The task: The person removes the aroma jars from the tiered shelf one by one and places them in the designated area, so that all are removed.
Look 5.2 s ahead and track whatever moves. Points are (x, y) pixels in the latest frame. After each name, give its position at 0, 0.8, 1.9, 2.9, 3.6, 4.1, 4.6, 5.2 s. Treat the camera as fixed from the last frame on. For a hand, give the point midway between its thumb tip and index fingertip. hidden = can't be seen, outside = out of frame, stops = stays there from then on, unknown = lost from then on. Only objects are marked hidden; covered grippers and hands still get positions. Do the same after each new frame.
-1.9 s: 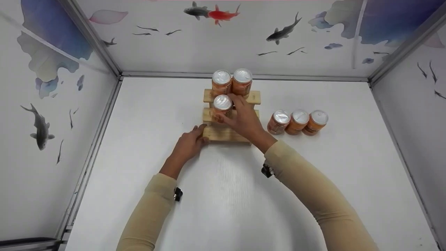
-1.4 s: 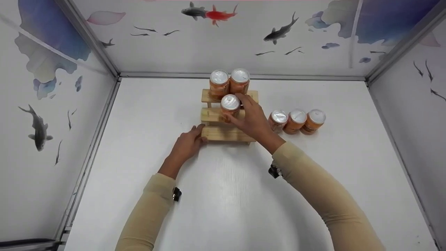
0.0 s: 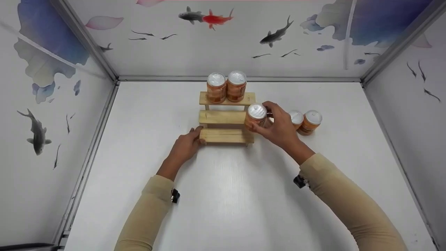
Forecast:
orange jar with silver lid: (256, 117) (267, 125) (274, 137) (275, 138) (276, 137) (271, 139) stops
right hand: (259, 116) (271, 124) (276, 137) (278, 138) (278, 137) (280, 129) (270, 121) (256, 107)

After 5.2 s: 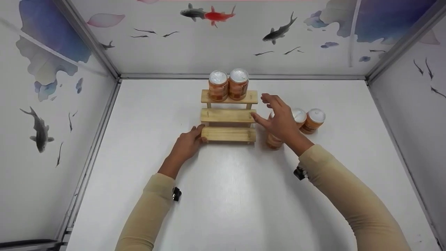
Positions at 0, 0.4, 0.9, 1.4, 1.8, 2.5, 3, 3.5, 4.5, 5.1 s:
orange jar with silver lid: (238, 84) (238, 84) (238, 84) (238, 84) (238, 84) (238, 83) (238, 83) (238, 84) (248, 84) (258, 88)
right hand: (259, 106) (254, 98) (250, 91) (246, 87) (245, 84) (243, 82) (241, 82) (243, 81) (251, 82) (260, 85)

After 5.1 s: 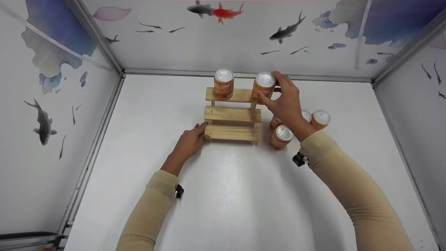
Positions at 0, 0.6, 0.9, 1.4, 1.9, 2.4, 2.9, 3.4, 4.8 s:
orange jar with silver lid: (263, 87) (274, 94) (278, 99) (283, 104) (292, 110) (297, 116) (303, 120) (308, 123) (306, 132)
right hand: (266, 85) (278, 91) (281, 95) (288, 101) (296, 107) (301, 113) (306, 118) (313, 121) (310, 130)

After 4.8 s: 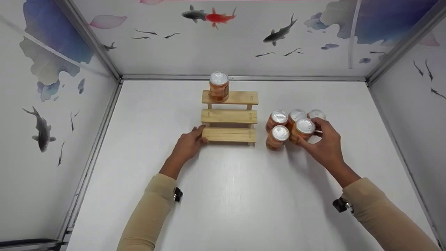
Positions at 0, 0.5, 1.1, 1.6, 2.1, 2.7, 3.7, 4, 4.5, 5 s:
right hand: (306, 130) (303, 133) (300, 135) (300, 136) (300, 136) (302, 134) (296, 121) (288, 118) (273, 113) (261, 105)

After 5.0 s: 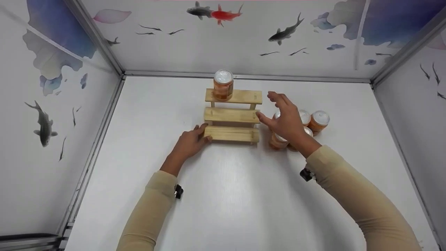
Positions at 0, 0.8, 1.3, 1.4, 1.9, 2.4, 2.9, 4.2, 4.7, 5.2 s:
orange jar with silver lid: (223, 85) (223, 85) (223, 85) (223, 85) (223, 85) (223, 84) (223, 84) (241, 83) (263, 90) (281, 98)
right hand: (265, 104) (248, 95) (240, 91) (238, 90) (231, 86) (228, 84) (228, 83) (245, 81) (266, 87) (285, 96)

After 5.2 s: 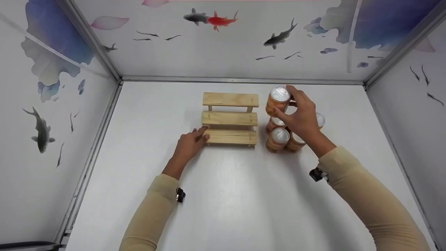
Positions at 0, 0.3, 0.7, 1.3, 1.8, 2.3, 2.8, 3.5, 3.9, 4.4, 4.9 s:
orange jar with silver lid: (277, 101) (285, 104) (293, 108) (305, 114) (313, 120) (321, 123) (324, 127) (324, 133) (321, 138) (318, 141) (316, 141)
right hand: (281, 98) (289, 101) (297, 105) (310, 111) (318, 116) (326, 120) (330, 125) (330, 132) (325, 136) (323, 140) (320, 140)

